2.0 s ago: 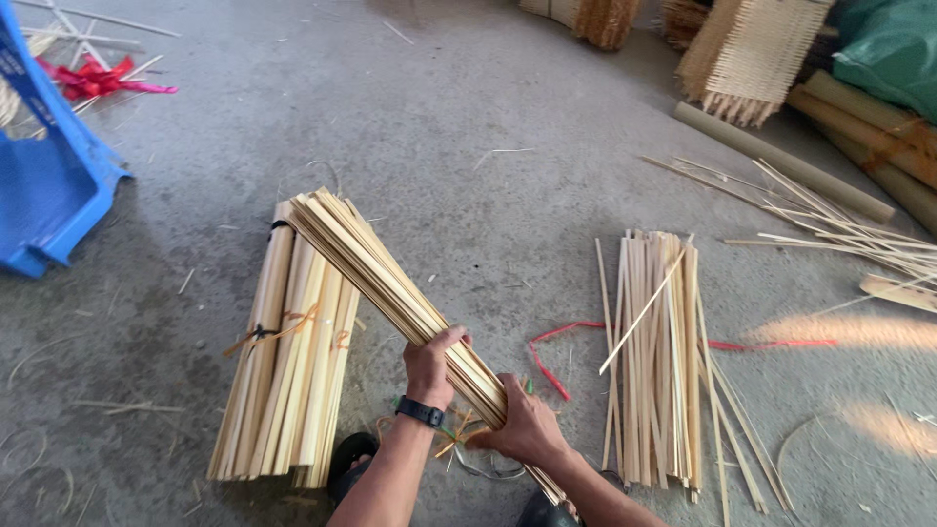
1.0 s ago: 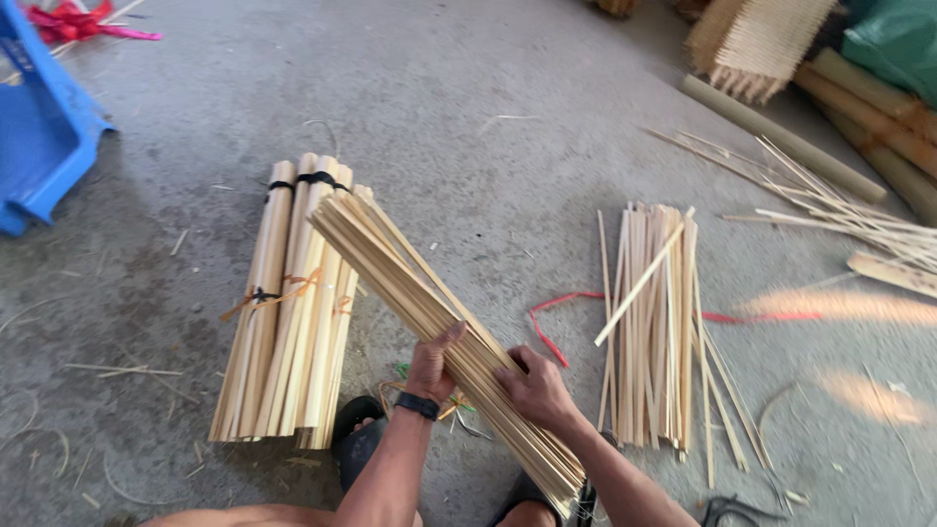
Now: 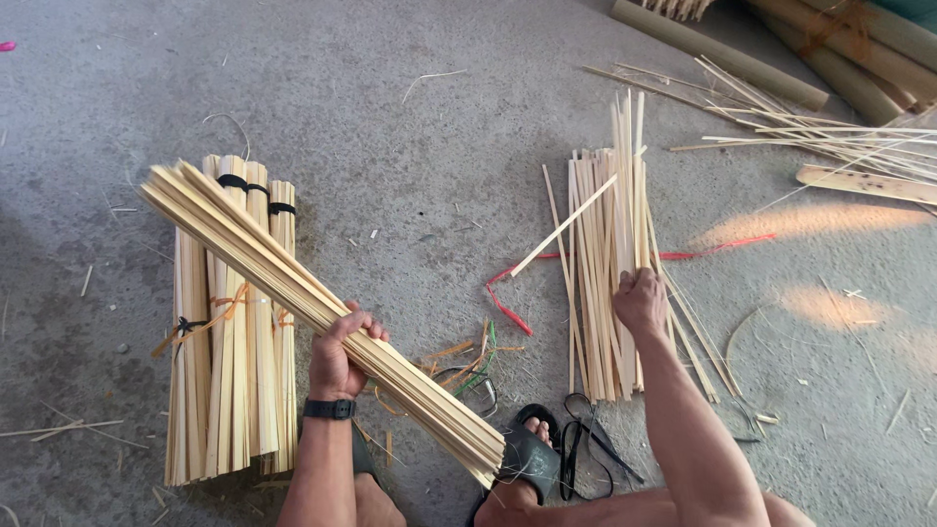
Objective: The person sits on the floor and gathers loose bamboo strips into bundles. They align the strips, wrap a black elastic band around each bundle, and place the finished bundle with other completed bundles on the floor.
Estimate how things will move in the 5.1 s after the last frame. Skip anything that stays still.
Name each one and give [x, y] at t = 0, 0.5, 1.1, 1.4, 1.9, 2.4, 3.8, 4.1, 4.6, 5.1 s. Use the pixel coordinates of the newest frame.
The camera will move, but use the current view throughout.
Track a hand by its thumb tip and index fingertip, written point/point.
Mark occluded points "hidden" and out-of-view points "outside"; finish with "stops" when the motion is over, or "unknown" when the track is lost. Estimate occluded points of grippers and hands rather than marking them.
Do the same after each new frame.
large bundle of bamboo strips: [329, 319] [349, 302] [338, 299] [360, 311] [337, 323] [386, 199] [518, 261] [444, 266] [452, 338] [457, 317]
small handful of bamboo strips: [631, 227] [626, 253] [626, 253] hidden hidden hidden hidden hidden hidden hidden
single bamboo strip: [577, 214] [577, 214] [587, 184] [493, 192] [389, 359] hidden hidden hidden hidden hidden
orange tie string: [451, 354] [451, 354] [451, 354] [451, 354] [451, 354] [451, 354] [451, 354] [451, 354] [465, 351] [481, 347]
left hand: [360, 315]/[355, 305] [389, 332]/[391, 310] [378, 330]/[380, 311] [386, 316]/[388, 299] [358, 320]/[354, 303] [421, 285]/[405, 229] [491, 364]/[474, 292] [427, 330]/[423, 315] [428, 390]/[431, 372] [465, 359]/[456, 345]
right hand: [630, 271]/[638, 276] [499, 255]/[506, 245] [536, 218]/[524, 219] [490, 315]/[490, 327] [484, 434]/[484, 435] [310, 223]/[328, 208] [499, 221]/[512, 215] [454, 287]/[468, 251] [432, 385]/[429, 378] [506, 332]/[508, 330]

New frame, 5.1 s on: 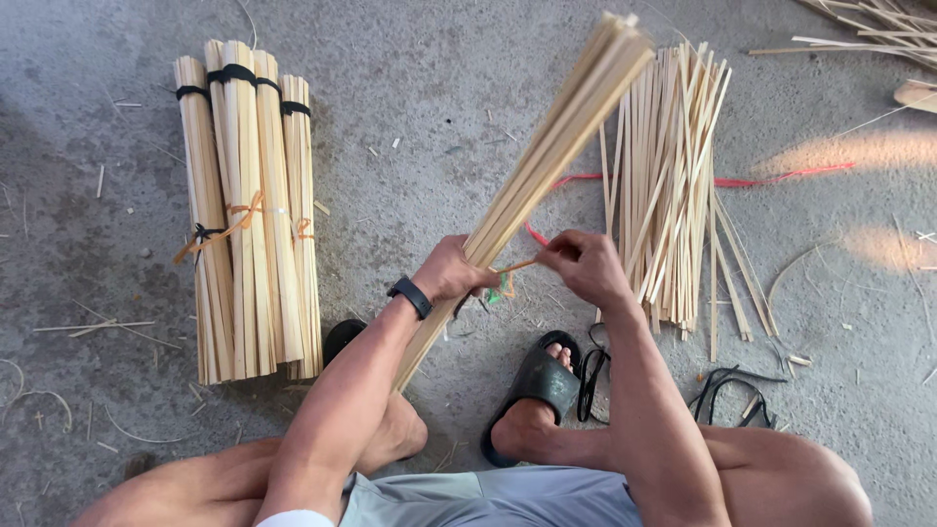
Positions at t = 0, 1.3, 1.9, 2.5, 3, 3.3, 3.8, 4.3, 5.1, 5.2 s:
large bundle of bamboo strips: [490, 234] [488, 221] [519, 268] [508, 248] [496, 276] [518, 295] [519, 299] [467, 254] [467, 276] [475, 284]
orange tie string: [515, 268] [566, 197] [497, 255] [494, 277] [498, 248] [509, 264] [518, 301] [459, 264] [463, 281] [466, 285]
left hand: [497, 280]/[488, 264] [474, 292]/[471, 277] [489, 334]/[499, 301] [491, 318]/[496, 290] [481, 289]/[477, 262] [491, 306]/[488, 286] [491, 319]/[500, 283] [458, 289]/[448, 258] [469, 295]/[452, 279] [473, 305]/[456, 281]
right hand: [544, 254]/[547, 251] [553, 242]/[533, 239] [524, 304]/[516, 302] [523, 324]/[520, 330] [513, 313]/[508, 316] [511, 256]/[506, 254] [500, 248]/[504, 227] [474, 298]/[474, 297] [465, 285]/[473, 309] [464, 287]/[471, 311]

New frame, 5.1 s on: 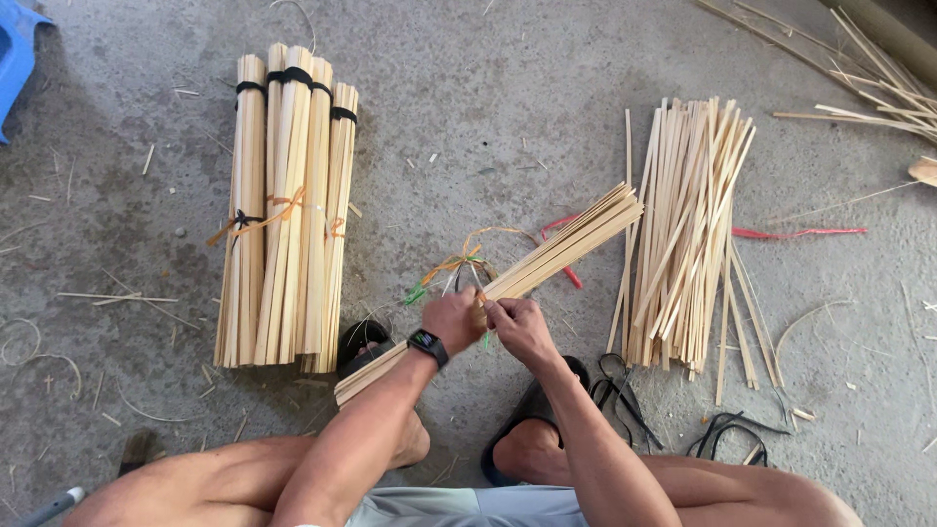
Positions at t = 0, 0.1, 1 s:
large bundle of bamboo strips: [488, 296] [494, 304] [487, 315]

